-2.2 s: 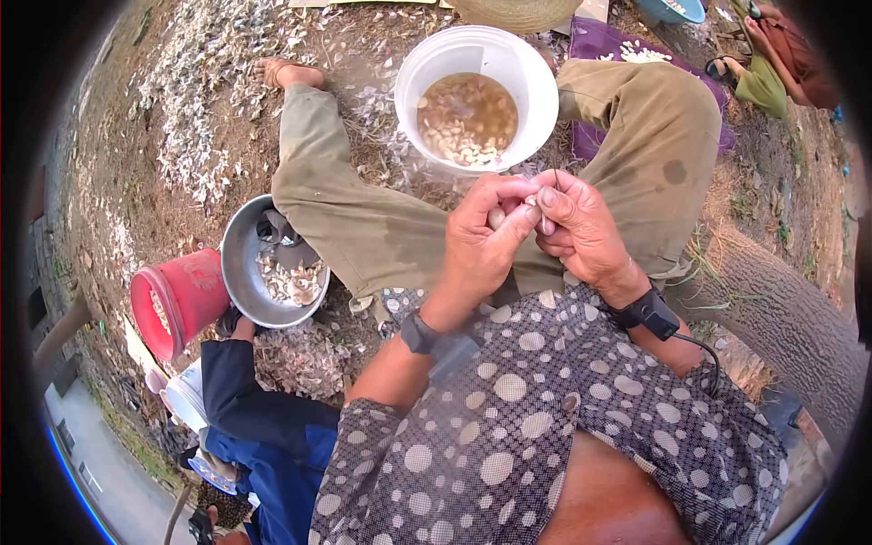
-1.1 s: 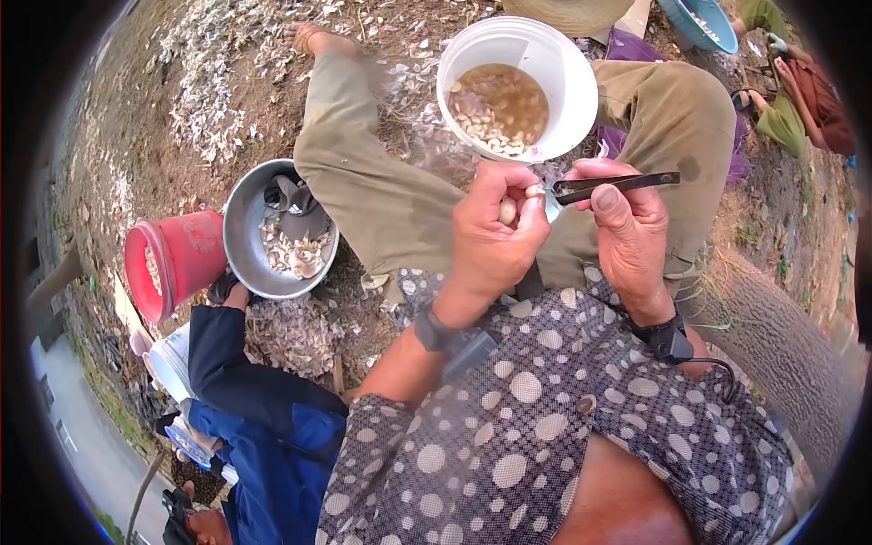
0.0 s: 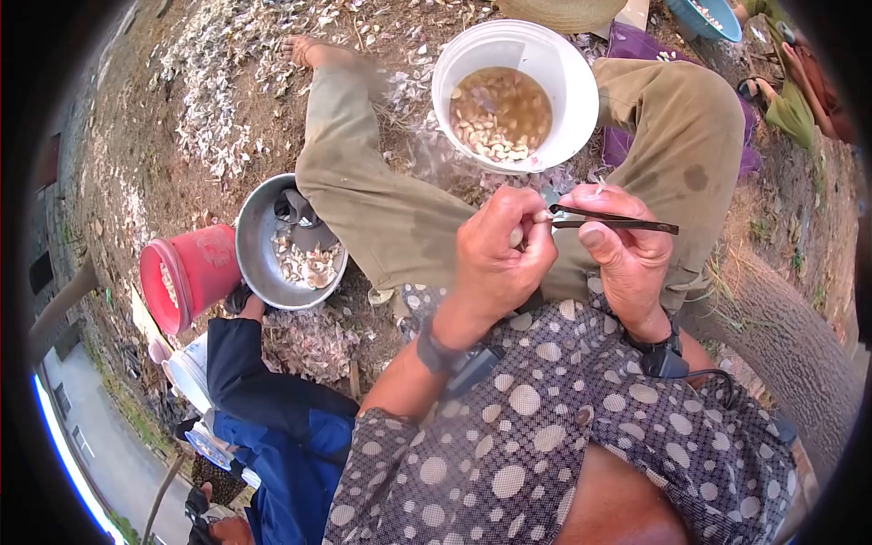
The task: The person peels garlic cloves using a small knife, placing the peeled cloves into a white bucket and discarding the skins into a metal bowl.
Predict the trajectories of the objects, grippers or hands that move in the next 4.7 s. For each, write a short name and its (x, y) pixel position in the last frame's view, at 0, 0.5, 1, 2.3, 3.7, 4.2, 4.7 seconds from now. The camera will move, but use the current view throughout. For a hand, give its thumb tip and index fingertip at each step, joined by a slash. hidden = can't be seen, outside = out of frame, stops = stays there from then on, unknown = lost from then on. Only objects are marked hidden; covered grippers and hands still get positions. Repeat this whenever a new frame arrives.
black tweezer-style peeling knife: (613, 221) (617, 204) (594, 186) (635, 212) (703, 247) (669, 220) (617, 222)
garlic clove: (541, 215) (557, 231) (547, 222) (573, 221) (767, 121) hidden hidden
plump garlic clove: (516, 236) (534, 252) (512, 232) hidden hidden (609, 177) (579, 191)
left hand: (537, 223)/(539, 208) (551, 233)/(554, 219) (536, 226)/(533, 208) (567, 218)/(567, 206) (764, 120)/(758, 124) (612, 172)/(618, 163) (555, 205)/(561, 208)
right hand: (581, 237)/(584, 198) (602, 212)/(595, 199) (590, 184)/(580, 186) (613, 214)/(612, 202) (701, 245)/(690, 245) (669, 220)/(655, 219) (599, 227)/(607, 201)

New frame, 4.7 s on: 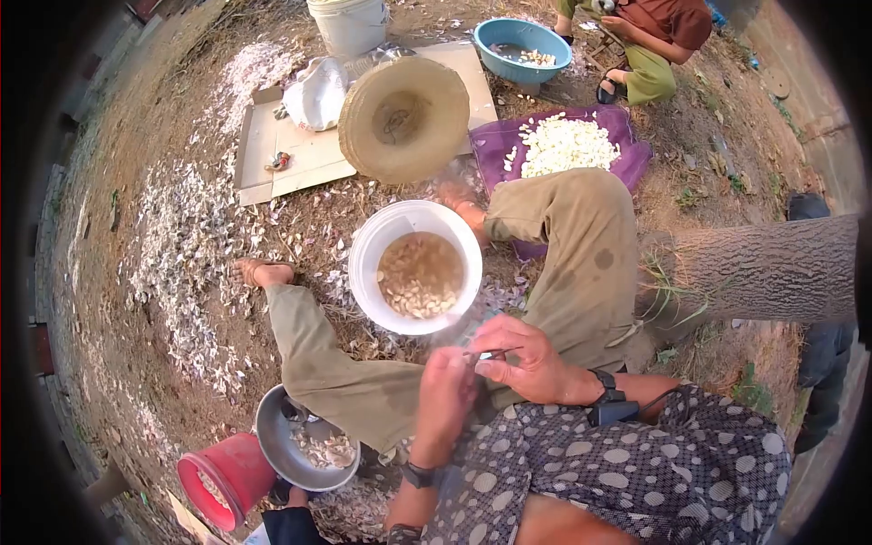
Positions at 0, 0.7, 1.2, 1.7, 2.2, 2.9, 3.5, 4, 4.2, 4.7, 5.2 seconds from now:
black tweezer-style peeling knife: (489, 356) (485, 359) (484, 356) (477, 365) (482, 383) (486, 382) (488, 377) (487, 355) (486, 344) (497, 343) (500, 347)
plump garlic clove: (464, 343) (440, 374) (449, 386) (448, 386) (460, 402) (454, 394) (465, 396) (470, 394) (470, 384) (461, 376) (468, 376)
left hand: (458, 356)/(466, 354) (432, 377)/(437, 368) (442, 383)/(449, 374) (437, 382)/(444, 376) (439, 386)/(454, 391) (434, 379)/(454, 383) (450, 379)/(466, 385) (457, 379)/(472, 384) (473, 382)/(477, 381) (463, 380)/(459, 367) (472, 379)/(463, 371)
right hand: (479, 366)/(476, 347) (473, 378)/(466, 358) (473, 368)/(469, 356) (469, 380)/(461, 364) (477, 405)/(463, 384) (474, 402)/(465, 384) (478, 396)/(471, 382) (476, 369)/(473, 364) (475, 358)/(473, 354) (488, 355)/(483, 345) (491, 357)/(485, 347)

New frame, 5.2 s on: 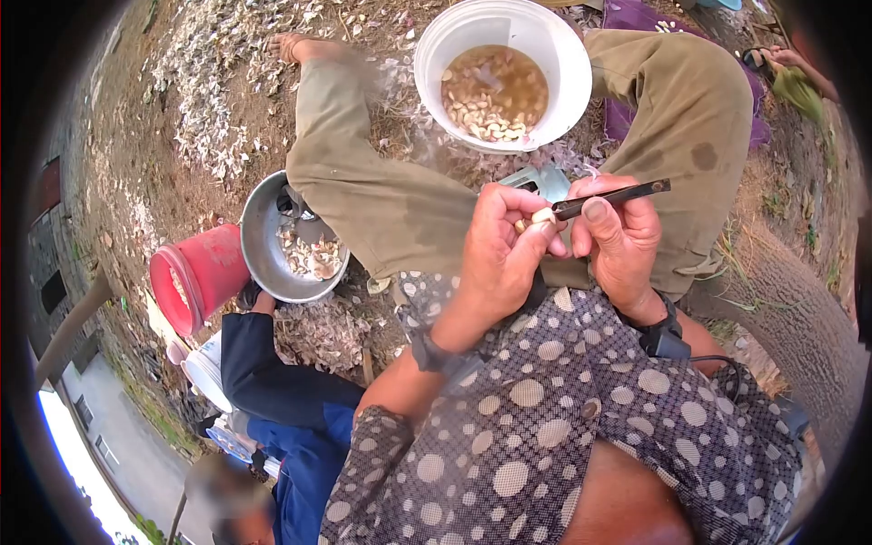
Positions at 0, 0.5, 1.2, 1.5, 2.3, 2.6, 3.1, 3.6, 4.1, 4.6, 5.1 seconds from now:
black tweezer-style peeling knife: (612, 198) (603, 202) (588, 203) (588, 204) (618, 211) (603, 231) (596, 223) (555, 239) (595, 233) (576, 248) (598, 210)
plump garlic clove: (544, 215) (539, 234) (540, 249) (540, 246) (532, 211) (540, 207) (537, 210) (513, 210) (518, 212) (524, 213) (507, 206)
small garlic clove: (520, 225) (515, 241) (515, 244) (515, 245) hidden hidden hidden hidden hidden hidden hidden
left hand: (547, 222)/(539, 205) (540, 238)/(534, 223) (534, 249)/(540, 235) (535, 241)/(539, 234) (514, 200)/(540, 210) (522, 195)/(544, 207) (525, 205)/(546, 218) (500, 205)/(523, 210) (507, 213)/(528, 211) (510, 213)/(533, 217) (511, 212)/(503, 194)
right hand: (595, 204)/(588, 187) (584, 206)/(581, 198) (580, 201)/(574, 203) (572, 210)/(571, 209) (584, 224)/(590, 202) (569, 239)/(580, 209) (565, 238)/(571, 208) (536, 240)/(543, 225) (563, 246)/(568, 218) (548, 251)/(553, 229) (586, 221)/(573, 221)

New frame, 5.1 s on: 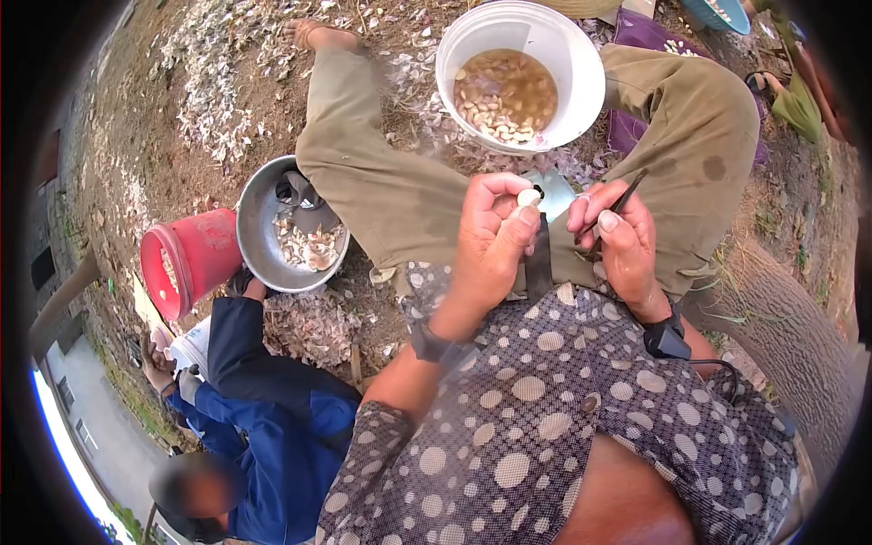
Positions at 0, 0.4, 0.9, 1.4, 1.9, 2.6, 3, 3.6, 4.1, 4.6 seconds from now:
black tweezer-style peeling knife: (614, 208) (592, 214) (798, 164) (795, 205) (663, 193) (660, 200) (791, 141) (774, 324) (777, 213) (758, 179)
small garlic clove: hidden (548, 242) (555, 227) (563, 210) (571, 193) hidden hidden hidden hidden hidden
handful of unpeeled garlic cloves: hidden hidden hidden hidden hidden hidden hidden hidden (530, 115) (527, 97)
left hand: (533, 205)/(525, 187) (566, 234)/(567, 202) (559, 215)/(563, 208) (592, 196)/(591, 189) (571, 198)/(568, 180) (611, 195)/(636, 163) (541, 57)/(541, 44) (512, 93)/(510, 92) (536, 118)/(543, 117) (527, 110)/(537, 102)
right hand: (603, 218)/(590, 218) (576, 217)/(570, 218) (800, 157)/(794, 156) (809, 212)/(803, 192) (666, 199)/(635, 176) (663, 184)/(649, 189) (794, 136)/(785, 137) (789, 311)/(776, 307) (784, 199)/(764, 196) (773, 171)/(745, 159)

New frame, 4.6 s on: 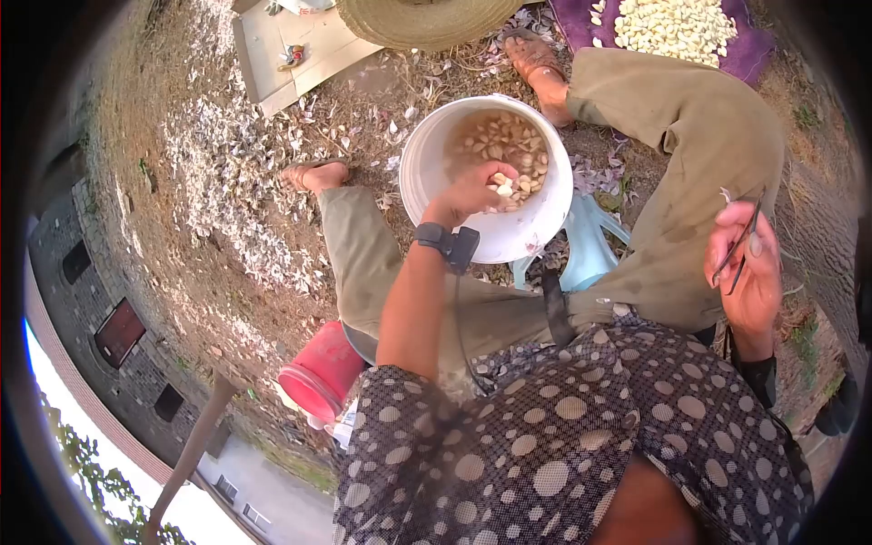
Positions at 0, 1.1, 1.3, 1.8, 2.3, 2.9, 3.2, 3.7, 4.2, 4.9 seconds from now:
black tweezer-style peeling knife: (738, 247) (660, 367) (648, 366) (576, 323) (556, 346) (536, 317) (587, 310) (602, 324) (590, 331) (571, 355)
handful of unpeeled garlic cloves: (501, 184) (483, 220) (484, 227) hidden hidden (460, 318) (511, 346) (541, 365) (532, 353) (520, 354)
garlic clove with pinkish skin: hidden hidden hidden hidden (524, 333) (529, 329) (567, 319) (571, 344) (560, 338) (551, 349)
left hand: (507, 202)/(514, 180) (478, 204)/(478, 194) (472, 217)/(486, 224) (534, 311)/(547, 314) (501, 320)/(517, 328) (438, 317)/(449, 305) (530, 336)/(528, 326) (558, 352)/(561, 351) (550, 339)/(549, 337) (540, 342)/(542, 343)
right hand: (759, 231)/(724, 210) (659, 375)/(642, 358) (647, 372)/(633, 360) (545, 335)/(556, 310) (531, 338)/(534, 325) (535, 333)/(529, 316) (578, 309)/(578, 312) (573, 333)/(583, 326) (561, 354)/(554, 330) (557, 359)/(553, 346)

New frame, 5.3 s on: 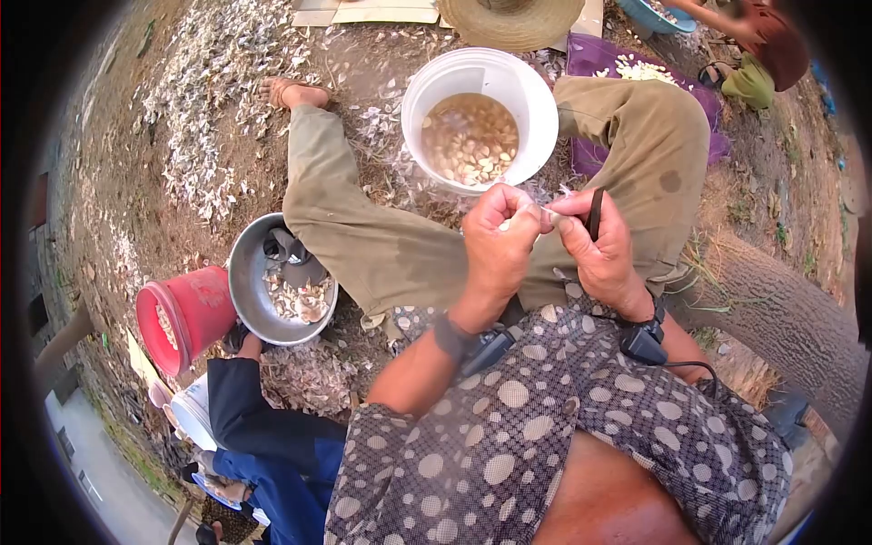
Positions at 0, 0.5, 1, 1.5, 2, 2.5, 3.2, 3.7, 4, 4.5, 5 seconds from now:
black tweezer-style peeling knife: (594, 217) (601, 247) (613, 240) (608, 200) (668, 198) (783, 172) (673, 207) (538, 233) (526, 241) (578, 217) (602, 209)
handful of unpeeled garlic cloves: (505, 225) (525, 240) hidden hidden hidden hidden (491, 225) (488, 258) (500, 256) (520, 254) (544, 250)
garlic clove with pinkish skin: (550, 218) (568, 232) (577, 227) (566, 213) (652, 206) hidden hidden hidden hidden hidden hidden
garlic clove with loose skin: hidden hidden hidden hidden hidden hidden hidden (495, 238) (494, 242) (538, 235) (584, 208)
left hand: (534, 207)/(530, 216) (565, 225)/(557, 228) (564, 208)/(557, 224) (546, 199)/(544, 211) (557, 193)/(549, 208) (544, 234)/(545, 220) (501, 218)/(498, 220) (471, 220)/(508, 227) (489, 239)/(512, 228) (530, 242)/(528, 235) (559, 245)/(559, 238)
right hand: (561, 221)/(560, 208) (570, 250)/(581, 232) (580, 235)/(591, 217) (574, 214)/(570, 201) (669, 195)/(650, 197) (783, 161)/(771, 154) (649, 203)/(641, 193) (512, 242)/(509, 228) (509, 252)/(503, 229) (549, 238)/(544, 227) (599, 203)/(584, 197)

